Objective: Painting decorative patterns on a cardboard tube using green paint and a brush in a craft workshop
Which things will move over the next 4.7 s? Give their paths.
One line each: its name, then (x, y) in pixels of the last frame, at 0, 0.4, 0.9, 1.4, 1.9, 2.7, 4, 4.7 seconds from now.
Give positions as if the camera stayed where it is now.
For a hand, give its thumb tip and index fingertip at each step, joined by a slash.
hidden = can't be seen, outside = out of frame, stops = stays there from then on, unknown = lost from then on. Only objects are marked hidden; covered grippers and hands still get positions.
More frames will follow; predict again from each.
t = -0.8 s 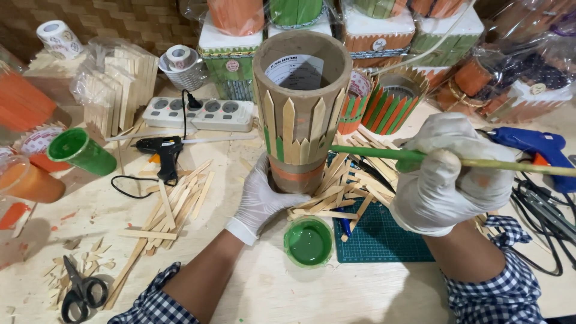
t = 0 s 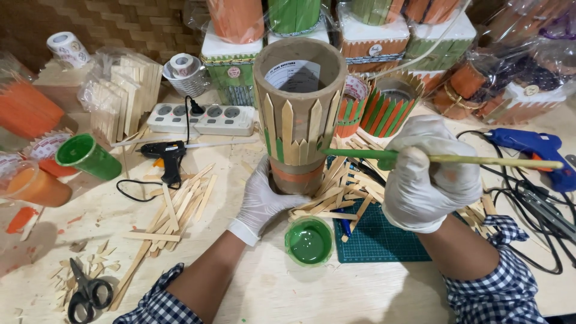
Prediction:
green-stained wooden paintbrush: (436, 158) (444, 165) (434, 167) (431, 168) (420, 173) (423, 176) (400, 191) (324, 219)
left hand: (309, 196)/(285, 152) (309, 196)/(286, 153) (310, 196)/(286, 154) (309, 197)/(286, 154) (313, 201)/(289, 165) (310, 200)/(289, 159) (313, 198)/(287, 153) (314, 198)/(290, 152)
right hand: (413, 150)/(435, 143) (423, 158)/(441, 147) (406, 159)/(428, 149) (407, 158)/(440, 154) (389, 158)/(391, 156) (392, 162)/(383, 159) (346, 196)/(349, 199) (310, 228)/(310, 223)

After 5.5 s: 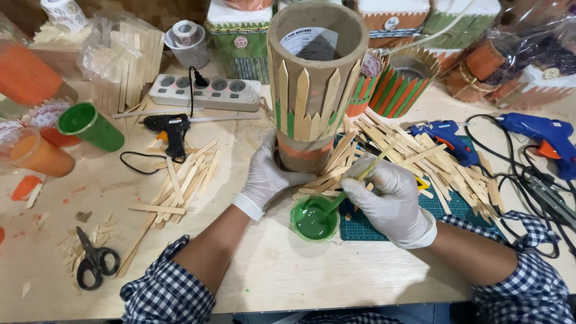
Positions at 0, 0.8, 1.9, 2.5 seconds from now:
green-stained wooden paintbrush: (353, 185) (364, 177) (475, 144) (436, 146)
right hand: (337, 181)/(342, 186) (356, 162)/(358, 169) (450, 131)/(481, 130) (406, 140)/(456, 147)

